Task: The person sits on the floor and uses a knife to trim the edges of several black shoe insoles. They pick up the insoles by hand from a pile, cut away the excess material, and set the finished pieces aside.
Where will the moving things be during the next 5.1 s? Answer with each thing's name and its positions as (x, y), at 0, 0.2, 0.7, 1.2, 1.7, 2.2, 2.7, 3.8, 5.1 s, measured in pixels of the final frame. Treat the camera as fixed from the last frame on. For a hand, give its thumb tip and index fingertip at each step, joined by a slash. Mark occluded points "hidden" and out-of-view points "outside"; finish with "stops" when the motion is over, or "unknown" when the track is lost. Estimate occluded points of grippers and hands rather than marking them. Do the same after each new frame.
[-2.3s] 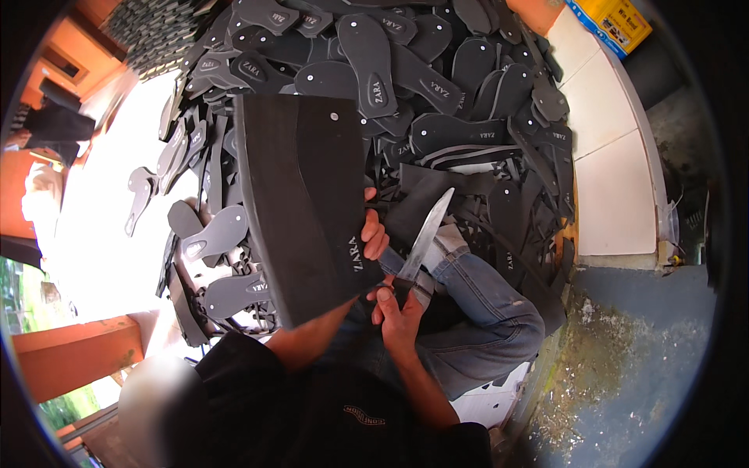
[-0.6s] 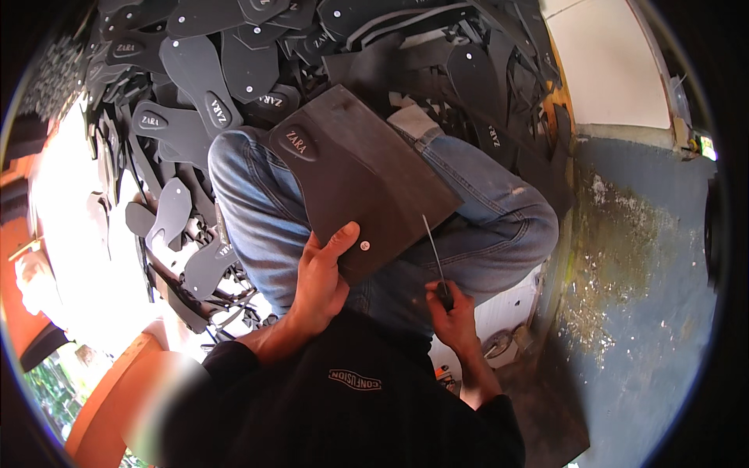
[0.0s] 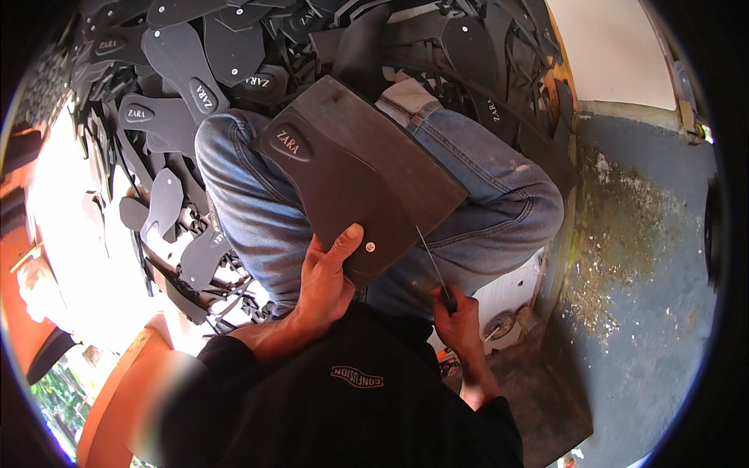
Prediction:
long knife with dark handle: (437, 270) (428, 273) (416, 259) (408, 248) (389, 218) (347, 176) (317, 143) (402, 73) (362, 91)
black ZARA insole: (332, 197) (326, 198) (316, 198) (315, 203) (312, 204) (311, 204) (311, 205) (268, 214) (324, 252)
wide black rubber offcut strip: (396, 152) (389, 151) (374, 149) (363, 154) (358, 158) (351, 160) (345, 163) (315, 120) (315, 120)
left hand: (353, 229)/(358, 209) (347, 234)/(352, 215) (339, 240)/(341, 220) (332, 250)/(336, 231) (330, 254)/(335, 238) (327, 255)/(336, 238) (326, 256)/(336, 240) (184, 232)/(223, 209) (318, 170)/(331, 174)
right hand: (437, 298)/(436, 294) (429, 298)/(430, 294) (416, 283)/(421, 276) (408, 265)/(412, 260) (400, 255)/(396, 222) (380, 228)/(375, 197) (348, 207)/(352, 178) (350, 140)/(358, 143) (360, 159)/(368, 176)

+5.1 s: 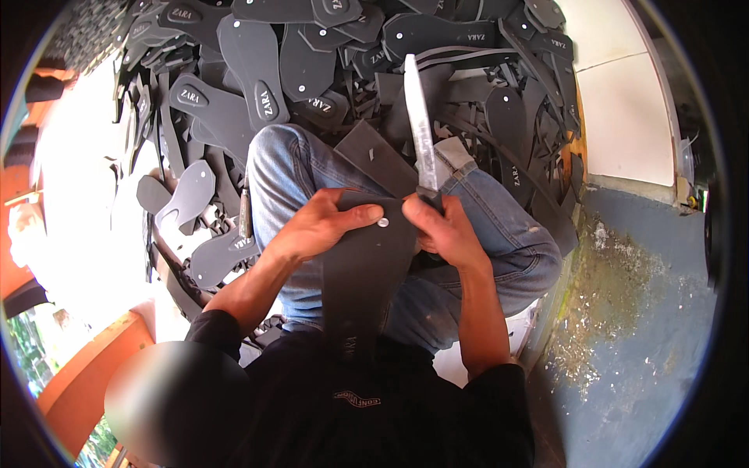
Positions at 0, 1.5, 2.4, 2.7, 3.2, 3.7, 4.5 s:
long knife with dark handle: (423, 143) (457, 185) (410, 216) (441, 151) (525, 209) (455, 274) (483, 220)
black ZARA insole: (363, 276) (371, 227) (370, 289) (382, 283) (383, 195) (373, 211) outside
left hand: (374, 203)/(379, 209) (393, 261)/(396, 246) (393, 219)/(394, 219) (402, 210)/(405, 214) (435, 213)/(440, 216) (417, 241)/(420, 241) (241, 65)/(252, 60)
right hand: (411, 201)/(412, 216) (429, 234)/(429, 248) (414, 250)/(423, 257) (436, 211)/(433, 220) (470, 238)/(460, 254) (447, 296)/(450, 312) (451, 254)/(460, 270)

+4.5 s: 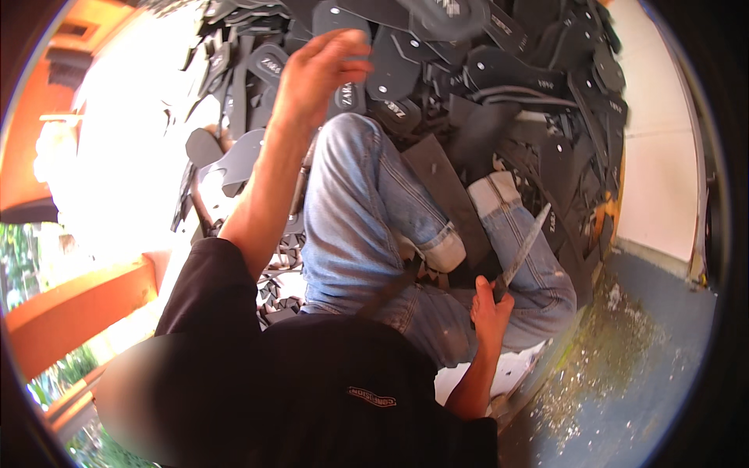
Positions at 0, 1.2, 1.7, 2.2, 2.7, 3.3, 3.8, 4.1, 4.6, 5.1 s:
long knife with dark handle: (520, 255) (527, 257) (533, 375) (501, 368) (500, 370) hidden hidden hidden hidden hidden
black ZARA insole: (442, 14) outside stops
left hand: (349, 48)/(354, 47) (455, 300)/(478, 260) (235, 202)/(228, 193) (247, 254)/(235, 247) (243, 259)/(230, 254) (250, 260)/(235, 251) (246, 257)/(235, 251) (243, 223)/(233, 212) (266, 211)/(259, 199) (273, 195)/(264, 188)
right hand: (483, 279)/(487, 297) (472, 276)/(471, 270) (516, 375)/(510, 383) (485, 369)/(478, 379) (491, 361)/(490, 377) (525, 207)/(529, 210) (458, 99)/(472, 103) (427, 111)/(443, 111) (512, 196)/(522, 197) (494, 262)/(498, 264)

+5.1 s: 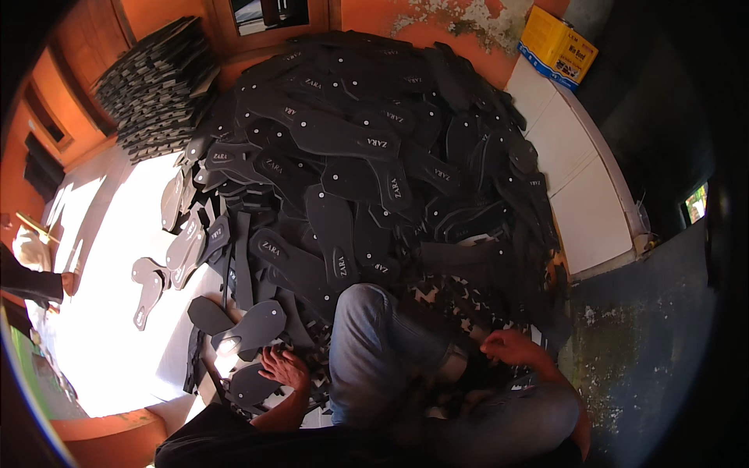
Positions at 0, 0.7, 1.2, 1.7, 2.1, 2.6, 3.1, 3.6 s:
left hand: (285, 352)/(274, 348) (280, 352)/(270, 349) (281, 352)/(272, 348) (280, 355)/(272, 351) (278, 353)/(271, 349) (285, 295)/(279, 292) (355, 220)/(346, 212) (365, 222)/(354, 210)
right hand: (485, 348)/(488, 347) (518, 205)/(524, 203) (502, 218)/(507, 219) (474, 228)/(476, 228) (432, 188)/(435, 187) (437, 205)/(437, 199) (463, 204)/(464, 202) (474, 248)/(476, 245)

